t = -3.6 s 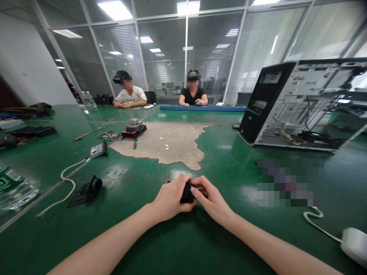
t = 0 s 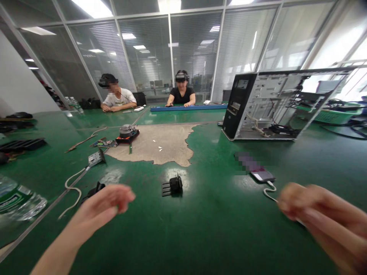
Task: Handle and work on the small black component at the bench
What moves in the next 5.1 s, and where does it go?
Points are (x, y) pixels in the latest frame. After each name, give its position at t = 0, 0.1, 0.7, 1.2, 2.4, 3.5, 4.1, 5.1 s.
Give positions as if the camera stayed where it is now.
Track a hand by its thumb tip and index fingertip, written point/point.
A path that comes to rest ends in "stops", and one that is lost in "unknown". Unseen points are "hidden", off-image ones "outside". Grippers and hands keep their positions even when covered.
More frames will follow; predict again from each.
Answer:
small black plastic component with prongs: (174, 186) (174, 186) (179, 180) stops

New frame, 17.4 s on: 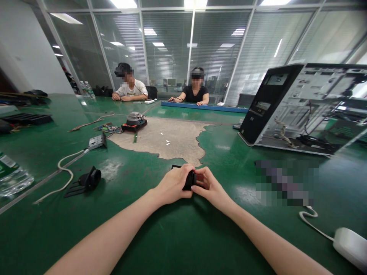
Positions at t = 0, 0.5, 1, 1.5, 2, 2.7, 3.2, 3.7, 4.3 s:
left hand: (190, 190)/(196, 169) (191, 190)/(196, 169) (193, 193)/(198, 169) (188, 180)/(195, 165) (189, 183)/(193, 165) (189, 184)/(192, 166) (189, 184)/(192, 166) (189, 183)/(192, 166) (189, 179)/(192, 163)
right hand: (193, 186)/(195, 175) (200, 179)/(202, 173) (190, 182)/(194, 175) (192, 183)/(196, 173) (195, 177)/(195, 172) stops

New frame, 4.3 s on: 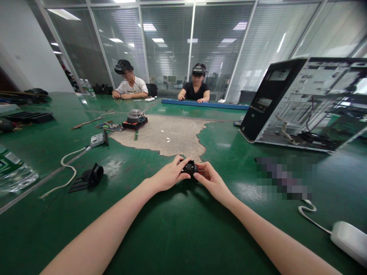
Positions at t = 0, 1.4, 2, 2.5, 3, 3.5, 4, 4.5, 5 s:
left hand: (190, 175)/(193, 159) (193, 183)/(189, 160) (193, 184)/(189, 160) (194, 184)/(189, 161) (194, 184)/(189, 164) (198, 185)/(189, 160) (191, 182)/(189, 160) stops

